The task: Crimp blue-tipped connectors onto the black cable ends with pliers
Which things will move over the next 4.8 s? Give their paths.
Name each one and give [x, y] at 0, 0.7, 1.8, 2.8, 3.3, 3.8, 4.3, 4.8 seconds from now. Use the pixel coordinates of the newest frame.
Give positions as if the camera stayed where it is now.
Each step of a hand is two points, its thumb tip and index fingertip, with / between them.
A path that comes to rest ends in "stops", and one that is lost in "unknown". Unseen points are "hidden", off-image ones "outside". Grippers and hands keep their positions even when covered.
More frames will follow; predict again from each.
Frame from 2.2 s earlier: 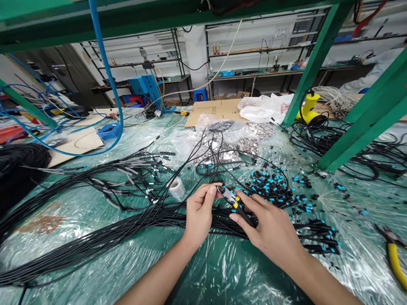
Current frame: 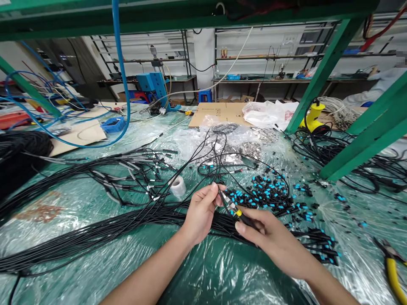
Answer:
left hand: [217, 183]/[226, 189] [219, 186]/[225, 192] [219, 186]/[224, 193] [217, 184]/[225, 191] [219, 188]/[225, 196] [219, 187]/[225, 193] [219, 189]/[224, 204] [219, 191]/[229, 185]
right hand: [238, 223]/[229, 220] [235, 222]/[232, 199] [237, 219]/[235, 197] [235, 220]/[233, 198] [237, 220]/[234, 198] [237, 224]/[223, 224] [235, 220]/[233, 196] [239, 218]/[237, 194]

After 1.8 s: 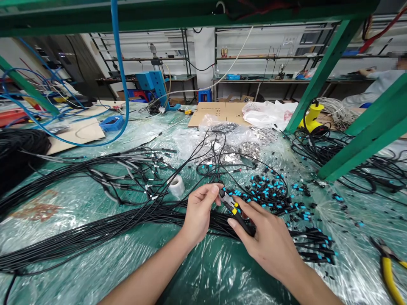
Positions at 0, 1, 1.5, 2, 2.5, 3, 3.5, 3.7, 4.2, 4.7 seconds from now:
left hand: [217, 186]/[222, 193] [215, 184]/[223, 190] [218, 188]/[224, 195] [217, 186]/[224, 192] [218, 188]/[222, 204] [218, 191]/[227, 185] [220, 192]/[224, 187] stops
right hand: [235, 219]/[233, 196] [233, 219]/[231, 197] [235, 219]/[232, 198] [235, 224]/[221, 224] [234, 219]/[232, 196] [237, 218]/[235, 193] [232, 222]/[227, 201] [232, 222]/[226, 202] [236, 218]/[233, 194] [235, 220]/[234, 194]

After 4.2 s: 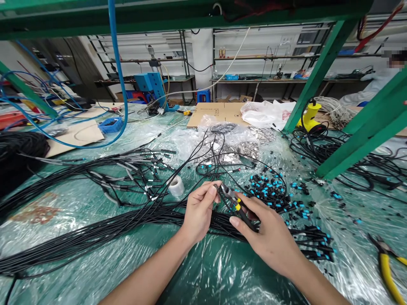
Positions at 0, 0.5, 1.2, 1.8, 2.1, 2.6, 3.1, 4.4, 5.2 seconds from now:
black pliers with yellow collars: [238, 205] [237, 206] [234, 213] [235, 211] [236, 207] [237, 206] [233, 213] [239, 205] [233, 213]
left hand: [216, 188]/[221, 183] [216, 189]/[222, 185] [216, 186]/[221, 191] [216, 186]/[222, 194] [215, 188]/[221, 198] [217, 188]/[222, 197] [216, 187]/[221, 190] [218, 191]/[226, 185] [217, 189]/[224, 189]
right hand: [235, 217]/[233, 193] [234, 219]/[233, 193] [229, 227]/[225, 215] [232, 222]/[226, 204] [234, 219]/[234, 194] [236, 217]/[235, 194] [229, 225]/[223, 218] [236, 218]/[236, 192] [228, 227]/[220, 216]

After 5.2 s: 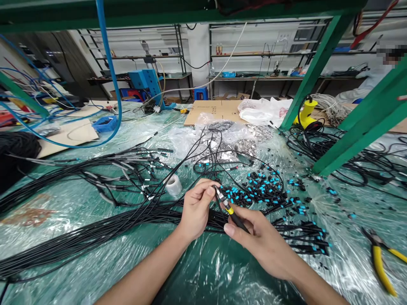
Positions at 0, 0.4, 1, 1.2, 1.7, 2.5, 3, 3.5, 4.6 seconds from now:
black pliers with yellow collars: [230, 211] [232, 208] [235, 202] [233, 204] [233, 204] [233, 209] [233, 205] [231, 209] [234, 204]
left hand: [214, 187]/[221, 187] [215, 189]/[221, 184] [212, 185]/[219, 181] [213, 185]/[219, 181] [214, 185]/[218, 182] [212, 183]/[219, 187] [212, 186]/[217, 195] [215, 186]/[219, 189] [215, 188]/[222, 183]
right hand: [225, 225]/[217, 214] [226, 220]/[223, 203] [231, 214]/[230, 191] [230, 217]/[229, 192] [231, 216]/[230, 194] [230, 221]/[226, 223] [231, 218]/[231, 192] [227, 224]/[225, 212] [232, 215]/[231, 191]

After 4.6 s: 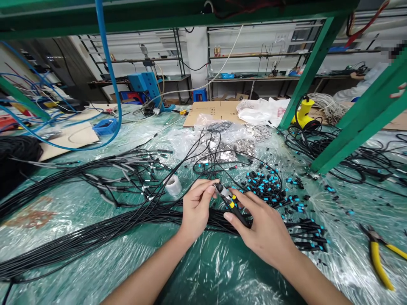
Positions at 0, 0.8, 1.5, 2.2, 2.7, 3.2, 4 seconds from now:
black pliers with yellow collars: [233, 202] [228, 207] [232, 203] [236, 198] [233, 201] [234, 199] [240, 196]
left hand: [213, 186]/[220, 181] [212, 184]/[219, 184] [215, 187]/[215, 184] [213, 183]/[213, 183] [215, 183]/[212, 177] unknown
right hand: [230, 213]/[230, 190] [223, 220]/[215, 210] [228, 211]/[227, 193] [232, 207]/[231, 188] [230, 211]/[225, 201] [226, 209]/[225, 199] [245, 202]/[238, 182]

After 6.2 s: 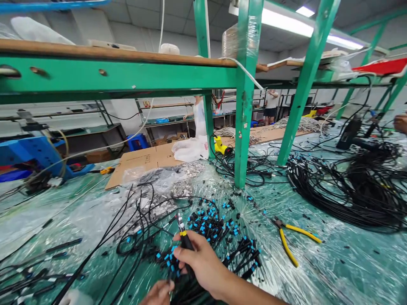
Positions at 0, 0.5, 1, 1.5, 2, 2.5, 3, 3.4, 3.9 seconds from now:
black pliers with yellow collars: [184, 235] [181, 242] [176, 250] [177, 250] [179, 247] [167, 270] [167, 273] [160, 288] [166, 276]
thin black cable: hidden [160, 265] [162, 278] [160, 281] [160, 280] [133, 273] stops
right hand: [173, 253]/[174, 242] [169, 260]/[170, 249] [164, 270]/[166, 257] [166, 267]/[167, 256] [164, 268]/[171, 248] [168, 282]/[162, 256] [169, 282]/[161, 258] outside/[150, 292] [162, 294]/[160, 262]

